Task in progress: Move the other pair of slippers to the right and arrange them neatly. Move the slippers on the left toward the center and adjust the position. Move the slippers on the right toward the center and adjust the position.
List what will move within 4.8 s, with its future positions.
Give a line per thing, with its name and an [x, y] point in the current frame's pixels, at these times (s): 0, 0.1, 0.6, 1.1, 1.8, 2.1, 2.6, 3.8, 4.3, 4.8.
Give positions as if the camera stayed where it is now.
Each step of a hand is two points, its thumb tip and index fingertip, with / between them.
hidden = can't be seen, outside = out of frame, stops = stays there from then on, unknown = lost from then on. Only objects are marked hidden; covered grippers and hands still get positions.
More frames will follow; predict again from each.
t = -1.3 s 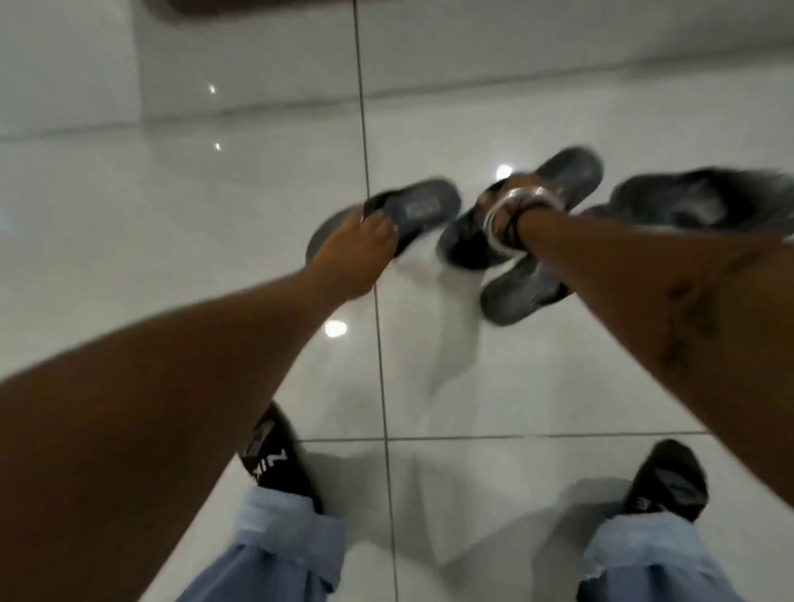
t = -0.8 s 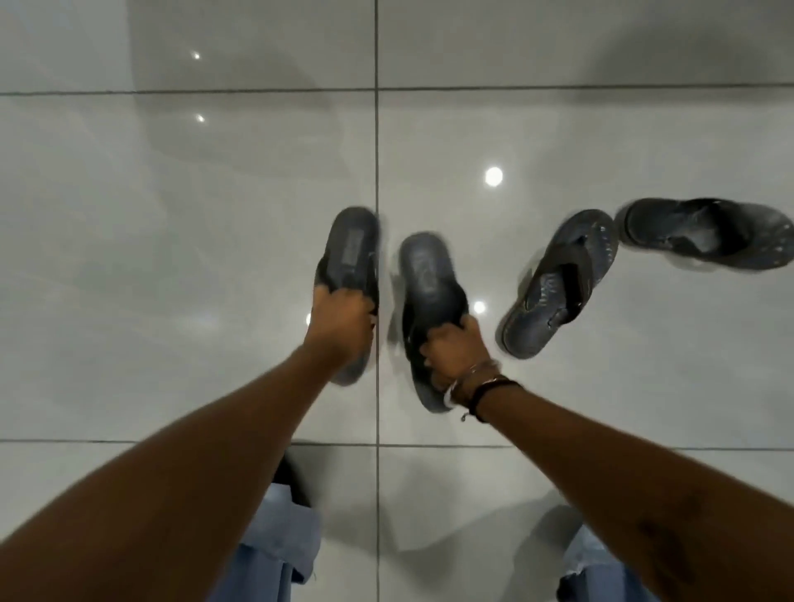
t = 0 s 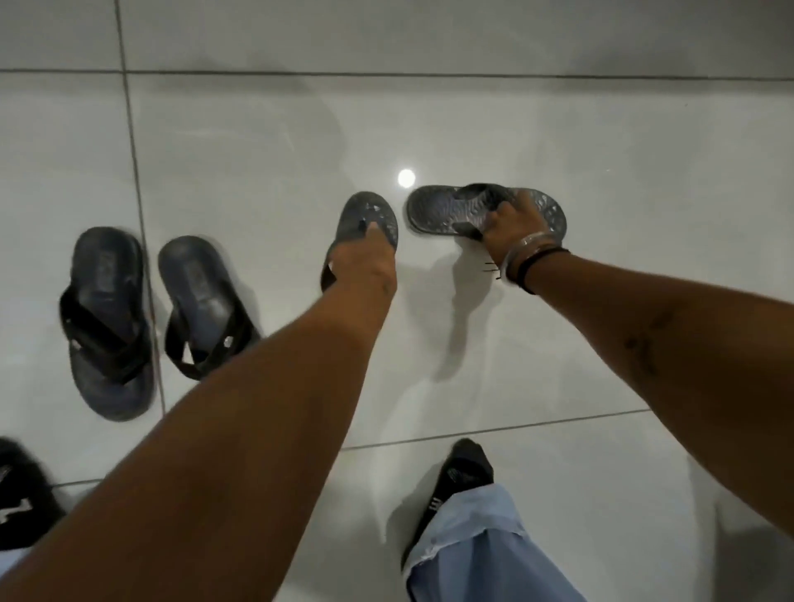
dark flip-flop with heel label: [109, 323] [109, 323] [109, 323] [109, 323] [115, 331] [108, 322] [58, 191] [88, 176] stops
dark flip-flop with heel label: [207, 317] [207, 317] [207, 317] [207, 317] [215, 325] [207, 320] [154, 190] [175, 174] stops
black patterned flip-flop: [360, 248] [367, 243] [389, 312] [445, 320] [406, 304] [406, 304] [406, 304] [438, 314] [453, 307] [477, 167]
black patterned flip-flop: [486, 213] [488, 217] [523, 264] [499, 292] [470, 287] [470, 287] [470, 287] [498, 293] [508, 276] [529, 149]
left hand: [382, 234]/[359, 249] [377, 234]/[349, 239] [382, 332]/[377, 333] [426, 336]/[432, 327] [178, 345]/[170, 361] [160, 336]/[158, 342] [94, 183]/[92, 188] [364, 313]/[312, 256] stops
right hand: [498, 240]/[492, 235] [507, 243]/[497, 241] [510, 276]/[506, 286] [482, 317]/[477, 319] [290, 331]/[299, 269] [293, 320]/[296, 264] [308, 301]/[294, 257] [470, 320]/[485, 315] [477, 303]/[479, 312] [497, 161]/[506, 177]

